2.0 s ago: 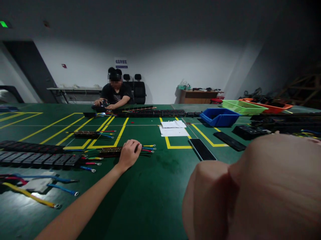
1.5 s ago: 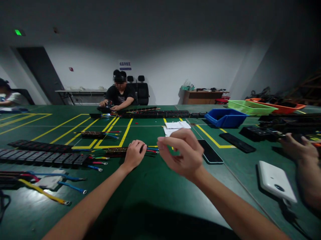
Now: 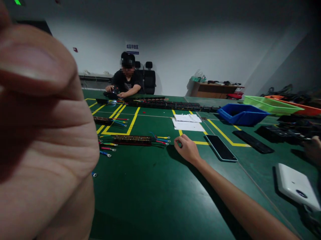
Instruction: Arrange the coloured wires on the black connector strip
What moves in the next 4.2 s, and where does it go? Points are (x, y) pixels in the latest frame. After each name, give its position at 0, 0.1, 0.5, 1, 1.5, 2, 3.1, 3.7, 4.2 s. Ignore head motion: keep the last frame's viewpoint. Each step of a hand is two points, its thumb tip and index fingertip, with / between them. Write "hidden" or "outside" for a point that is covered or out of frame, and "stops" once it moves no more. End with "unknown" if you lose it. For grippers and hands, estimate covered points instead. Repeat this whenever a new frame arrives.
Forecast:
right hand: (176, 142)/(176, 143) (176, 142)/(175, 143) (176, 143)/(175, 144) (176, 143)/(175, 144) (176, 142)/(174, 142) (173, 146)/(168, 139) (172, 146)/(169, 141) stops

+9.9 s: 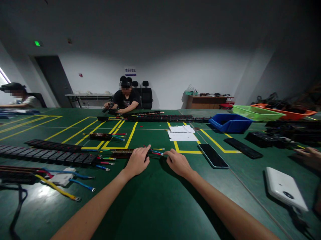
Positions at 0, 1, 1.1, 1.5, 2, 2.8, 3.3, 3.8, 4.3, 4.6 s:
right hand: (168, 157)/(164, 155) (169, 157)/(165, 150) (169, 158)/(164, 148) (169, 157)/(165, 145) (169, 160)/(161, 145) (169, 156)/(165, 153) (169, 156)/(165, 152) (161, 155)/(164, 164) (162, 152)/(163, 158) (162, 152)/(164, 157)

